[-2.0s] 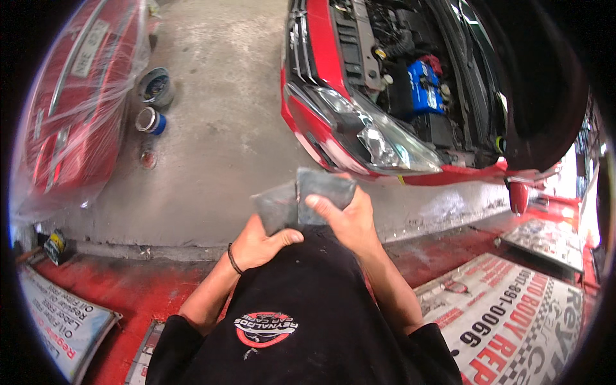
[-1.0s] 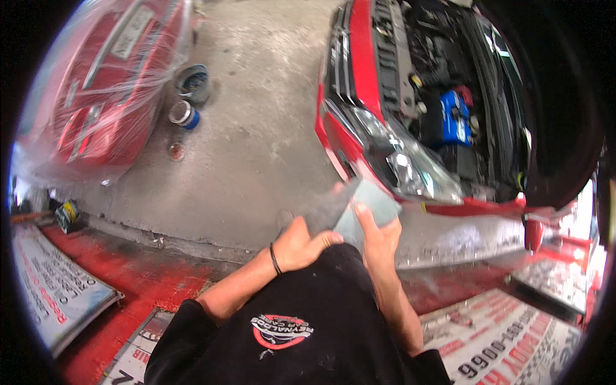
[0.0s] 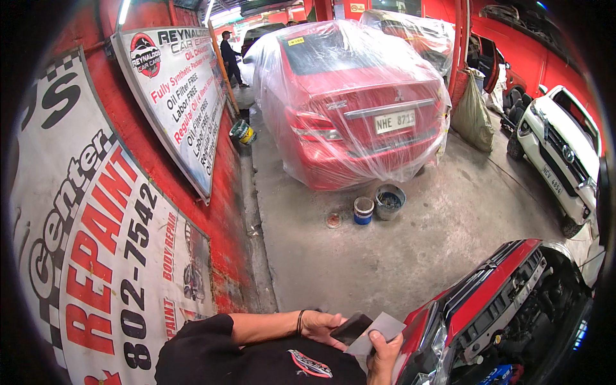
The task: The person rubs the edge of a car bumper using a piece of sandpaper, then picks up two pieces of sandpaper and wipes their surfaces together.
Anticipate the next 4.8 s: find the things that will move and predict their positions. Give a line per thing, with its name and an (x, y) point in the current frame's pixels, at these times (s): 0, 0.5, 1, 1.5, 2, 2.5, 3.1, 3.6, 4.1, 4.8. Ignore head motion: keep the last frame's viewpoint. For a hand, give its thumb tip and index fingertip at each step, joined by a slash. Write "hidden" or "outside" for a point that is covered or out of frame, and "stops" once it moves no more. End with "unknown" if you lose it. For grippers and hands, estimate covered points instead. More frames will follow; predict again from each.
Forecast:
larger gray metal spreader sheet: (351, 329) (355, 304) (371, 273) (380, 289) (383, 272) (378, 304) (359, 278) (352, 265) (336, 260) (310, 293)
smaller gray metal spreader sheet: (376, 339) (372, 308) (399, 301) (407, 288) (404, 291) (424, 278) (380, 282) (408, 261) (370, 337) outside
left hand: (341, 322)/(364, 331) (347, 302)/(372, 309) (368, 279)/(376, 276) (380, 298)/(395, 287) (382, 290)/(398, 267) (375, 301)/(385, 301) (365, 257)/(371, 272) (350, 264)/(350, 260) (330, 260)/(331, 259) (305, 292)/(310, 285)
right hand: (373, 332)/(379, 325) (377, 304)/(380, 299) (405, 296)/(411, 294) (400, 281)/(409, 283) (402, 284)/(410, 283) (428, 275)/(437, 270) (388, 296)/(382, 272) (420, 252)/(411, 257) (377, 327)/(383, 333) outside

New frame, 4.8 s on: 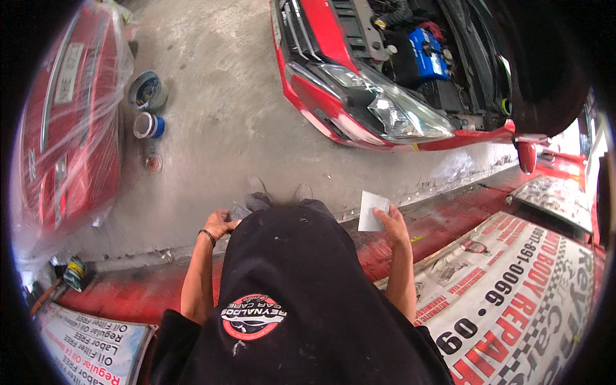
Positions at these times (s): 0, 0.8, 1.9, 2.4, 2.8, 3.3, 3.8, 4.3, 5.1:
larger gray metal spreader sheet: (240, 213) (285, 197) (299, 197) (329, 152) (263, 129) (249, 143) (312, 107) (239, 158) (179, 222)
smaller gray metal spreader sheet: (373, 212) (377, 199) (352, 166) (381, 173) hidden hidden hidden (227, 108) (102, 117)
left hand: (239, 220)/(229, 212) (289, 192)/(285, 183) (313, 200)/(306, 190) (327, 155)/(323, 148) (269, 131)/(253, 127) (254, 145)/(238, 143) (305, 90)/(304, 101) (207, 121)/(231, 110) (180, 218)/(177, 216)
right hand: (376, 210)/(375, 206) (381, 195)/(379, 188) (366, 166)/(361, 161) (389, 181)/(379, 175) (397, 162)/(379, 161) (429, 190)/(423, 191) (410, 139)/(389, 140) (246, 97)/(239, 100) (109, 81)/(102, 112)

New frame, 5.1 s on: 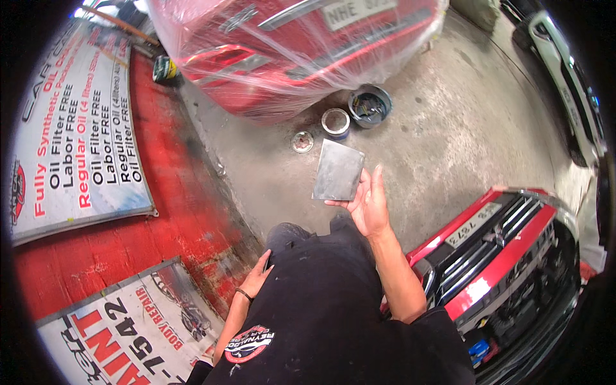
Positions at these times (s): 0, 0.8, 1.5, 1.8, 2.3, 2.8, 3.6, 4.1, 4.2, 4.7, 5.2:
larger gray metal spreader sheet: (269, 260) hidden hidden (299, 164) (319, 163) (322, 145) (320, 142) (321, 144) (322, 143) (323, 142) (328, 133)
smaller gray metal spreader sheet: (339, 171) (297, 139) (329, 121) (328, 127) (335, 140) (360, 127) (330, 132) hidden hidden hidden (340, 121)
left hand: (273, 265)/(271, 251) (260, 205)/(264, 198) (282, 185)/(286, 178) (303, 145)/(313, 148) (325, 147)/(329, 148) (326, 132)/(322, 129) (325, 141)/(320, 133) (326, 143)/(321, 134) (327, 143)/(322, 135) (327, 142)/(323, 133) (330, 134)/(324, 127)
right hand: (384, 166)/(343, 160) (308, 155)/(296, 145) (334, 131)/(332, 124) (334, 135)/(329, 128) (343, 141)/(347, 139) (361, 127)/(363, 127) (332, 133)/(335, 132) (338, 135)/(341, 133) (339, 137)/(342, 134) (338, 132)/(343, 134) (340, 117)/(345, 121)

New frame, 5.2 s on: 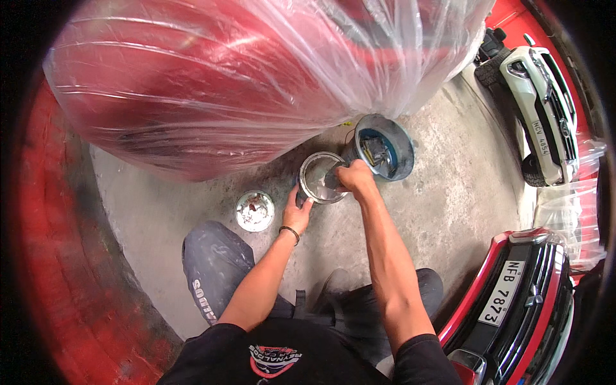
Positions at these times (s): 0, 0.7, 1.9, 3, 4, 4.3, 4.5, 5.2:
larger gray metal spreader sheet: (301, 197) (333, 179) (322, 186) (318, 184) (344, 218) (326, 211) (329, 212) (326, 205)
smaller gray metal spreader sheet: (334, 177) (385, 192) (382, 207) (361, 254) (307, 231) (264, 221) (261, 218) (277, 220)
blue can of body filler: (323, 178) hidden (307, 177) stops
left hand: (308, 200)/(293, 186) (328, 165)/(335, 156) (307, 175)/(315, 160) (302, 175)/(310, 160) (334, 205)/(342, 191) (314, 200)/(322, 188) (315, 201)/(325, 191) (314, 193)/(323, 180)
right hand: (337, 169)/(343, 176) (394, 203)/(395, 187) (388, 218)/(376, 197) (365, 246)/(355, 236) (314, 239)/(313, 224) (276, 225)/(267, 214) (271, 220)/(264, 211) (285, 230)/(277, 216)

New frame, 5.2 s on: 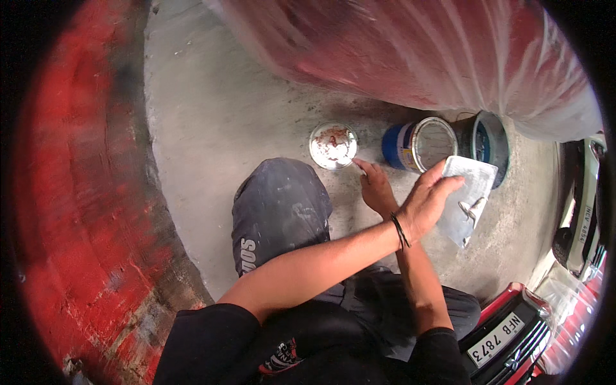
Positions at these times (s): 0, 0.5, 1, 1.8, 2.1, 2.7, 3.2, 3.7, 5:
larger gray metal spreader sheet: (465, 199) (477, 183) (516, 254) hidden hidden hidden hidden hidden hidden
smaller gray metal spreader sheet: (359, 167) (492, 247) (534, 283) hidden hidden hidden hidden hidden hidden
left hand: (461, 179)/(471, 168) (475, 166)/(480, 158) (524, 234)/(524, 213) unknown
right hand: (363, 182)/(360, 163) (481, 263)/(489, 241) (531, 298)/(533, 282) unknown

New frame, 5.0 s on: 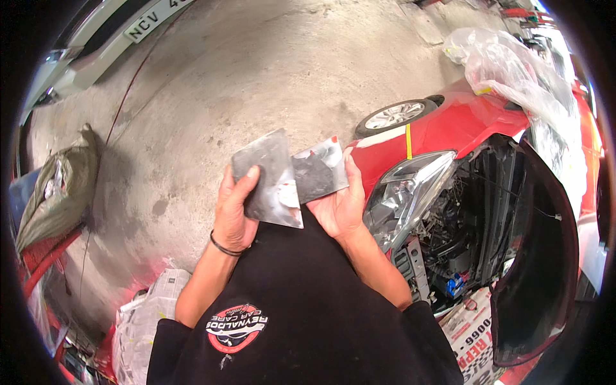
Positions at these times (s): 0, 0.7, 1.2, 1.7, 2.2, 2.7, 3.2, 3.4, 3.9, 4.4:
larger gray metal spreader sheet: (269, 180) (253, 118) (293, 121) (297, 116) (301, 136) (310, 93) (245, 101) (195, 89) (268, 146) (275, 281)
smaller gray metal spreader sheet: (320, 170) (283, 118) (318, 125) (322, 118) (323, 136) (335, 99) (276, 109) (226, 102) (305, 167) (323, 277)
left hand: (250, 168)/(253, 150) (233, 112)/(247, 109) (276, 114)/(284, 114) (276, 111)/(290, 110) (285, 127)/(284, 129) (289, 82)/(304, 83) (228, 86)/(241, 88) (184, 76)/(200, 80) (258, 126)/(270, 126) (269, 277)/(278, 258)
right hand: (347, 159)/(317, 148) (402, 145)/(401, 134) (382, 145)/(375, 140) (403, 143)/(393, 136) (366, 152)/(361, 145) (379, 152)/(372, 139) (333, 136)/(334, 147) (324, 174)/(324, 186) (375, 210)/(359, 197) (333, 283)/(332, 265)

